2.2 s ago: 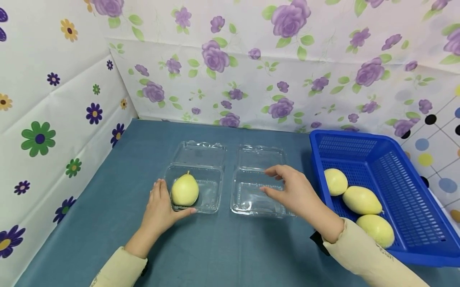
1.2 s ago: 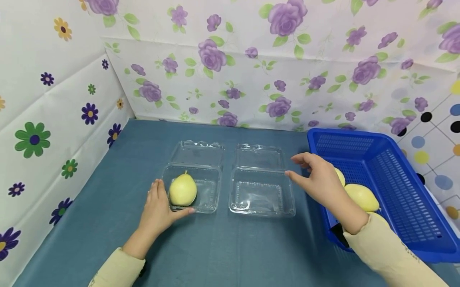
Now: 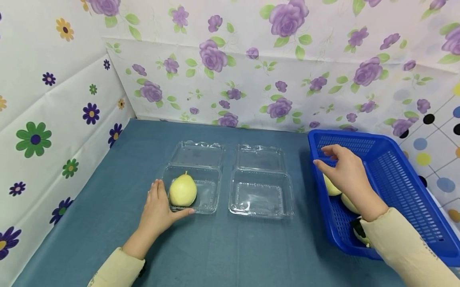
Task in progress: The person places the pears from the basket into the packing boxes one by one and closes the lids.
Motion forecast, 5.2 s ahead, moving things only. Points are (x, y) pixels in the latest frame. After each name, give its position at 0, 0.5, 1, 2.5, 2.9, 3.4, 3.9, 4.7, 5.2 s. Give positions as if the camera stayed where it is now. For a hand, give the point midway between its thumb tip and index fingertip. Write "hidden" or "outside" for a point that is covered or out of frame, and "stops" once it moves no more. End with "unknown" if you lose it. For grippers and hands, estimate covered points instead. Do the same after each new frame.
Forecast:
yellow pear: (331, 185) (331, 185) (331, 185) (334, 179) (333, 179) (331, 179) (330, 178) (326, 177) (326, 177)
right hand: (313, 155) (321, 155) (323, 157) (326, 170) (324, 174) (321, 179) stops

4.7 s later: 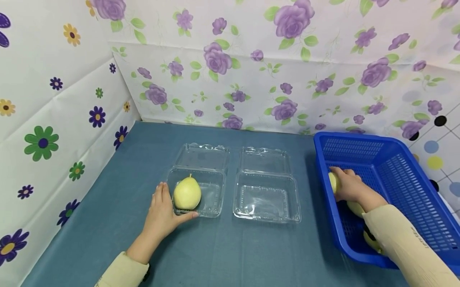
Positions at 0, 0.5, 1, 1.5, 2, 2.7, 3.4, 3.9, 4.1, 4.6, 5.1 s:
yellow pear: (333, 183) (333, 182) (334, 183) (336, 183) (336, 183) (338, 182) (341, 182) (343, 182) stops
right hand: (325, 183) (324, 183) (324, 183) (326, 183) (328, 183) (331, 183) (333, 181) (335, 179) stops

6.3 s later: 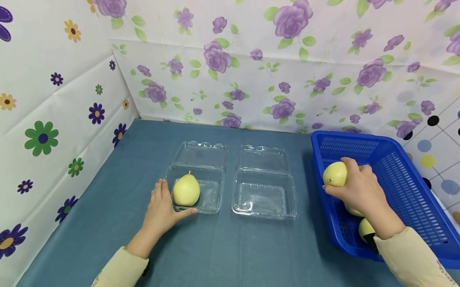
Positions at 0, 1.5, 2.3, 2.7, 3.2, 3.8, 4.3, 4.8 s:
yellow pear: (336, 175) (311, 180) (298, 183) (290, 181) (283, 185) (274, 186) (264, 187) (251, 187)
right hand: (327, 173) (304, 177) (291, 180) (283, 179) (275, 183) (267, 185) (257, 186) (244, 185)

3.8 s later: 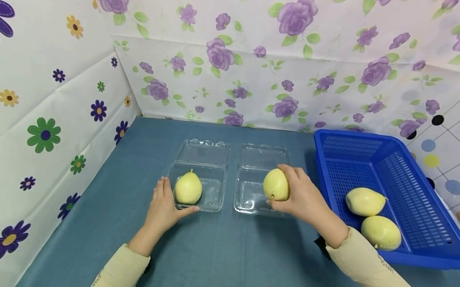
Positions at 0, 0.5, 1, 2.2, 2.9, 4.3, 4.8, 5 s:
yellow pear: (277, 185) (266, 186) (254, 186) (222, 192) (215, 193) (210, 187) (207, 188) (205, 188)
right hand: (269, 184) (259, 185) (247, 184) (216, 189) (210, 191) (204, 185) (201, 187) (201, 187)

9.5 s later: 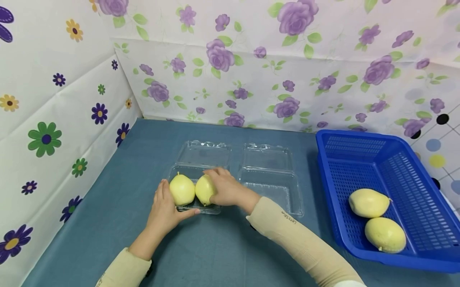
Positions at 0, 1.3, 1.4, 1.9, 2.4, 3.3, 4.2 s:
left hand: (181, 193) (180, 193) (181, 193) (180, 193) (180, 194) (170, 177) (160, 132)
right hand: (205, 183) (224, 158) (224, 157) stops

